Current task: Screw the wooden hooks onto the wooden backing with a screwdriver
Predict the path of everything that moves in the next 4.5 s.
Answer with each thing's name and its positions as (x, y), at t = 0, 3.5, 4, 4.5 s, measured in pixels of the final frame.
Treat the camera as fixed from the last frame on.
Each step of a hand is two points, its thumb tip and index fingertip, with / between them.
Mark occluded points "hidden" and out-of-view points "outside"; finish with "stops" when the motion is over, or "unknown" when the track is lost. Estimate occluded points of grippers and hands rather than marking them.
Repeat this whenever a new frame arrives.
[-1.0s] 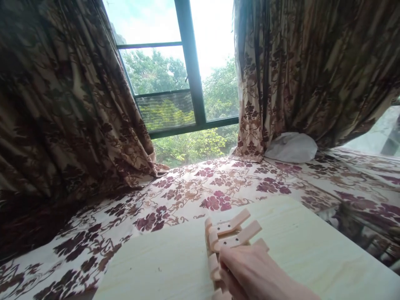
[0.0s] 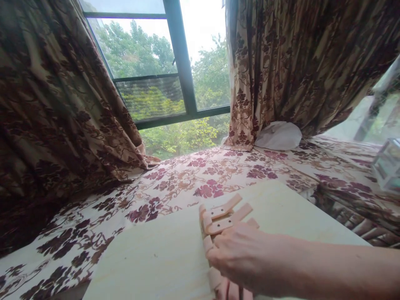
right hand: (235, 270)/(235, 273) (234, 256)/(232, 261) (238, 258)/(241, 264) (236, 257)/(233, 265)

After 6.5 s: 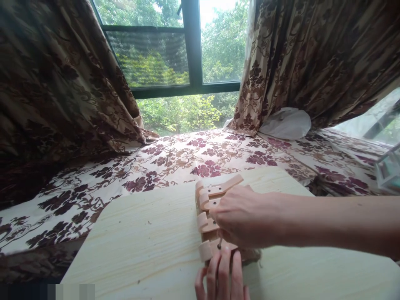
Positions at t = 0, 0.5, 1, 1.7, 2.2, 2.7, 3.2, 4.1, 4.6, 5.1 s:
small screwdriver: (221, 240) (220, 244) (225, 241) (245, 233) (237, 236) (237, 235) (237, 236) (222, 252) (220, 246) (220, 247)
right hand: (230, 230)/(230, 231) (227, 231)/(232, 237) (233, 228)/(250, 233) (254, 231)/(260, 238) (240, 228)/(249, 235) (249, 230)/(252, 239) (249, 231)/(251, 241) (230, 240)/(231, 246) (223, 233)/(229, 241) unknown

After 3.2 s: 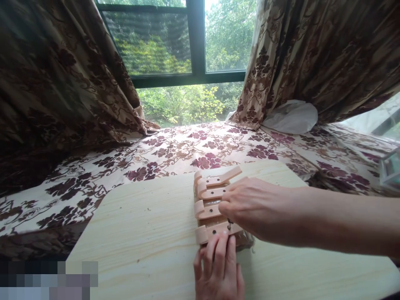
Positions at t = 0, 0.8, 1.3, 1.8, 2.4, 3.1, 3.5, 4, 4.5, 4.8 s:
small screwdriver: (230, 222) (214, 235) (213, 230) (213, 231) (213, 232) (214, 229) (214, 230) (214, 231) (212, 233) (211, 235)
right hand: (242, 218)/(243, 227) (222, 225)/(223, 230) (216, 218)/(222, 226) unknown

